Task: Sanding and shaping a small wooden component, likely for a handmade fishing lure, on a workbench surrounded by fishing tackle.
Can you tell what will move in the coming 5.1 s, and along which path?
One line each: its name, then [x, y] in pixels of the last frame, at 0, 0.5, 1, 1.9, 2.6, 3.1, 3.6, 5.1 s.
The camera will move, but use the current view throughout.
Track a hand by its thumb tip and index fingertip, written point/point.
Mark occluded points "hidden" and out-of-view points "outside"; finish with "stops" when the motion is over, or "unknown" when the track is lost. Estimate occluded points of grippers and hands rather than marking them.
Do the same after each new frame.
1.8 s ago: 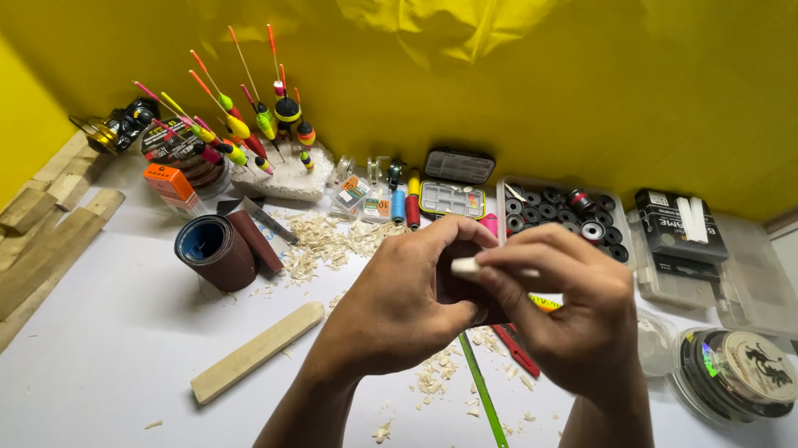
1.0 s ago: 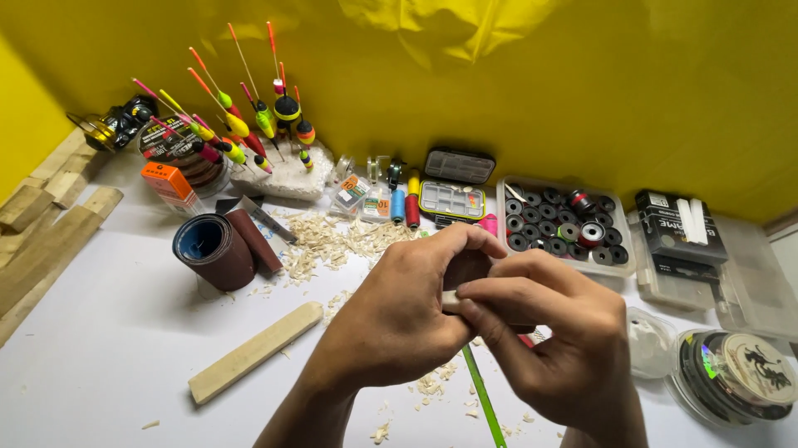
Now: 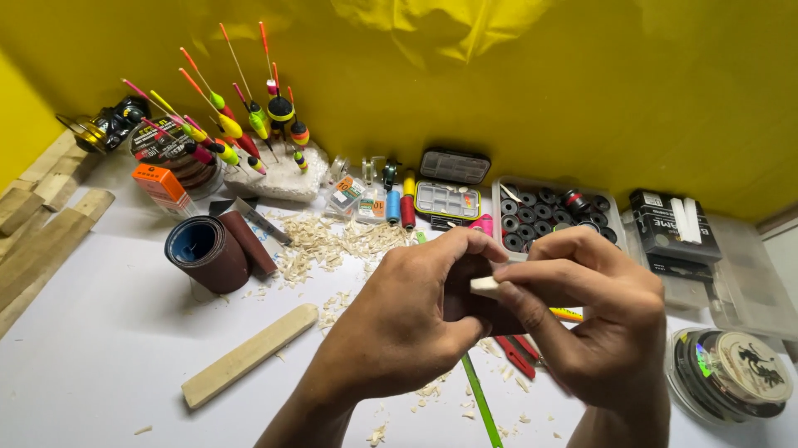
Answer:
small carved wooden lure blank: [496, 287] [485, 279] [471, 273] [444, 322] [428, 338] [431, 327] [426, 328] [433, 324]
small dark red sandpaper sheet: [474, 302] [464, 292] [449, 283] [418, 343] [411, 335] [417, 342] stops
left hand: [470, 319]/[507, 269] [461, 306]/[503, 242] [463, 298]/[473, 262] [412, 357]/[420, 313] [408, 357]/[415, 314] [409, 360]/[417, 316] [410, 353]/[415, 307] [413, 360]/[422, 315]
right hand: [505, 283]/[500, 272] [490, 278]/[489, 264] [459, 277]/[457, 263] [430, 334]/[444, 301] [432, 342]/[425, 329] [437, 330]/[434, 316] [431, 329]/[427, 326] [442, 327]/[435, 319]

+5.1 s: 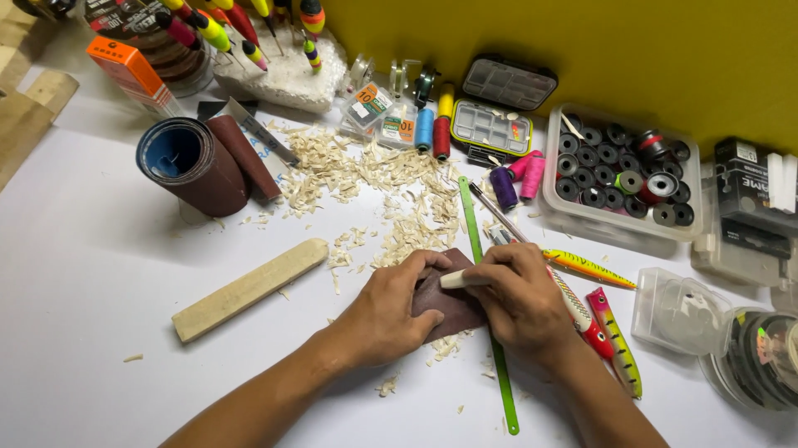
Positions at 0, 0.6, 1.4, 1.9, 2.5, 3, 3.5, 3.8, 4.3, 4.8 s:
small carved wooden lure blank: [464, 279] [435, 302] [463, 282] [465, 276] [465, 273] [455, 278] [445, 290] [455, 285] [445, 300] [461, 285]
right hand: [474, 282]/[468, 273] [452, 307]/[440, 297] [470, 286]/[471, 274] [471, 281]/[474, 268] [471, 275]/[473, 265] [463, 282]/[463, 271] [456, 293]/[452, 278] [463, 287]/[461, 274] [451, 303]/[452, 289] [468, 288]/[468, 275]

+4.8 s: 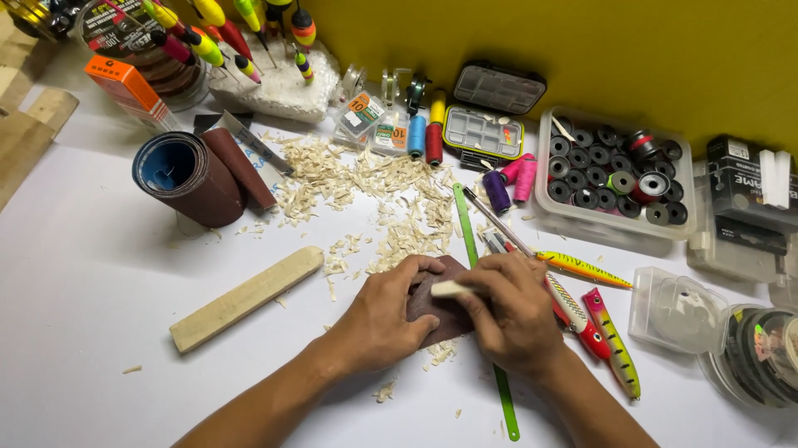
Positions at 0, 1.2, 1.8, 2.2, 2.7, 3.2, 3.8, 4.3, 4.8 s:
small carved wooden lure blank: [453, 289] [445, 306] [442, 307] [461, 285] [460, 291] [447, 306] [452, 300] [471, 289] [463, 306]
small dark red sandpaper sheet: [439, 304] [438, 301] [438, 298] [441, 307] [440, 307] [436, 297] [437, 305] [441, 305] [442, 334]
left hand: [431, 321]/[443, 272] [434, 324]/[442, 271] [429, 323]/[439, 271] [433, 322]/[441, 267] [432, 320]/[438, 266] [427, 318]/[440, 271] [432, 319]/[437, 267] [435, 322]/[438, 270] [455, 318]/[455, 302]
right hand: [460, 292]/[460, 279] [451, 305]/[450, 297] [447, 309]/[446, 303] [469, 289]/[466, 282] [467, 290]/[465, 286] [453, 310]/[454, 298] [456, 299]/[459, 291] [488, 277]/[479, 275] [487, 284]/[479, 280]

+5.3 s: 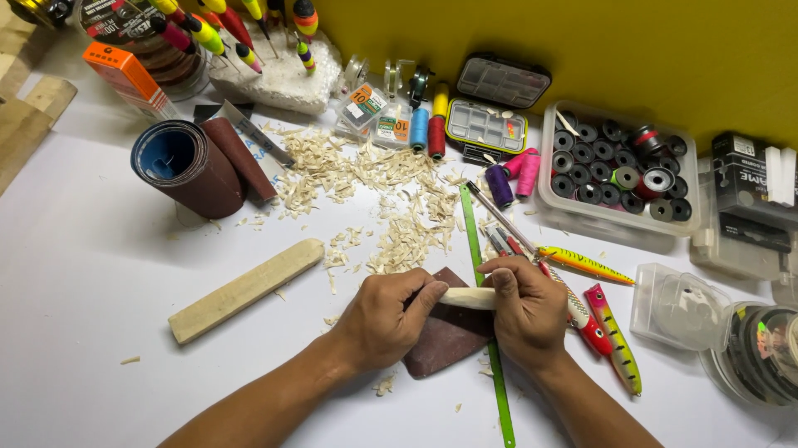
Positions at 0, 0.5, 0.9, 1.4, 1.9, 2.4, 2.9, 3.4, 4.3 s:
small carved wooden lure blank: [469, 297] [456, 290] [449, 277] [447, 284] [453, 278] [454, 285] [453, 286] [450, 287] [443, 303]
small dark red sandpaper sheet: [446, 327] [446, 327] [433, 287] [430, 291] [430, 287] [430, 289] [432, 284] [435, 274] [444, 284]
left hand: [443, 287]/[419, 313] [428, 270]/[428, 298] [433, 293]/[435, 257] [434, 301]/[437, 264] [433, 302]/[435, 265] [432, 303]/[436, 268] [433, 305]/[438, 269] [447, 302]/[435, 269] [436, 303]/[429, 294]
right hand: [501, 269]/[481, 272] [484, 283]/[475, 279] [455, 287]/[452, 262] [450, 290]/[442, 278] [456, 289]/[459, 268] [450, 295]/[467, 274] [458, 295]/[475, 278] [471, 296]/[480, 296] [467, 303]/[484, 240]

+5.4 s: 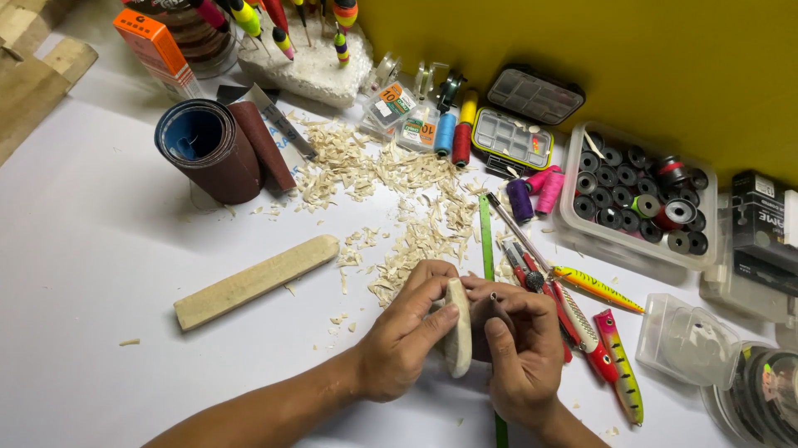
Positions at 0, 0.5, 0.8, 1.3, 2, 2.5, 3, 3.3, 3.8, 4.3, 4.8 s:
small carved wooden lure blank: [458, 327] [447, 313] [450, 316] [455, 312] [459, 312] [460, 311] [458, 312] [458, 310] [459, 310] [458, 312] [457, 300]
small dark red sandpaper sheet: [487, 322] [490, 325] [482, 330] [469, 336] [473, 337] [467, 351] [487, 339] [476, 348] [469, 356] [487, 338] [476, 342]
left hand: [454, 302]/[470, 307] [446, 286]/[452, 311] [453, 288]/[448, 313] [456, 289]/[444, 310] [456, 289]/[441, 313] [456, 288]/[444, 311] [456, 289]/[441, 313] [456, 288]/[446, 312] [458, 291]/[450, 312] [458, 289]/[445, 311] [457, 278]/[440, 306]
right hand: [497, 321]/[500, 313] [490, 317]/[491, 297] [481, 310]/[487, 300] [468, 320]/[478, 318] [475, 316]/[482, 314] [465, 326]/[470, 329] [493, 303]/[497, 304] [478, 313]/[482, 314] [466, 322]/[466, 328] [493, 300]/[495, 302] [474, 307]/[477, 306]

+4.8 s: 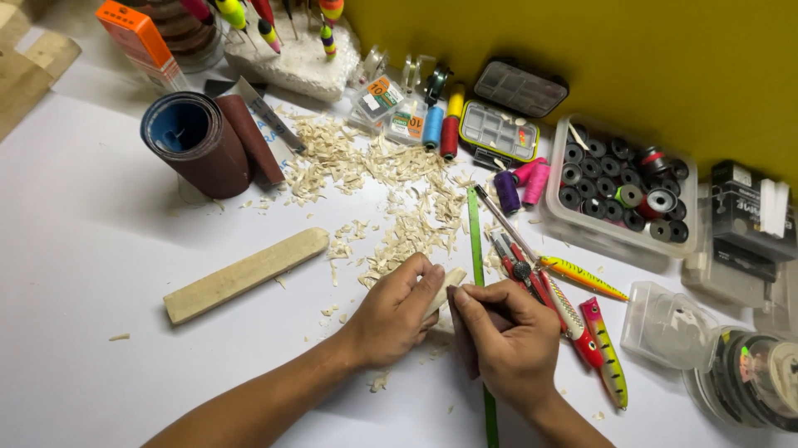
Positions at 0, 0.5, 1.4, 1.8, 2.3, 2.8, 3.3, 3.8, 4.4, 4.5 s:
small carved wooden lure blank: [444, 290] [522, 211] [561, 231] [561, 234] [568, 243] [562, 238] [577, 249] [573, 243] [588, 253] [584, 249]
small dark red sandpaper sheet: [463, 331] [541, 287] [562, 318] [552, 321] [559, 329] [543, 345] [593, 320] [597, 308] [606, 324] [589, 333]
left hand: [443, 269]/[427, 296] [520, 210]/[474, 255] [546, 222]/[505, 268] [550, 221]/[514, 267] [555, 224]/[516, 278] [549, 220]/[512, 271] [566, 241]/[532, 272] [560, 233]/[522, 269] [574, 249]/[536, 278] [567, 247]/[532, 273]
right hand: [461, 296]/[464, 295] [549, 227]/[547, 237] [569, 257]/[566, 281] [565, 260]/[563, 276] [575, 268]/[579, 293] [549, 280]/[549, 301] [619, 258]/[629, 288] [623, 243]/[624, 270] [631, 263]/[642, 289] [609, 269]/[615, 299]

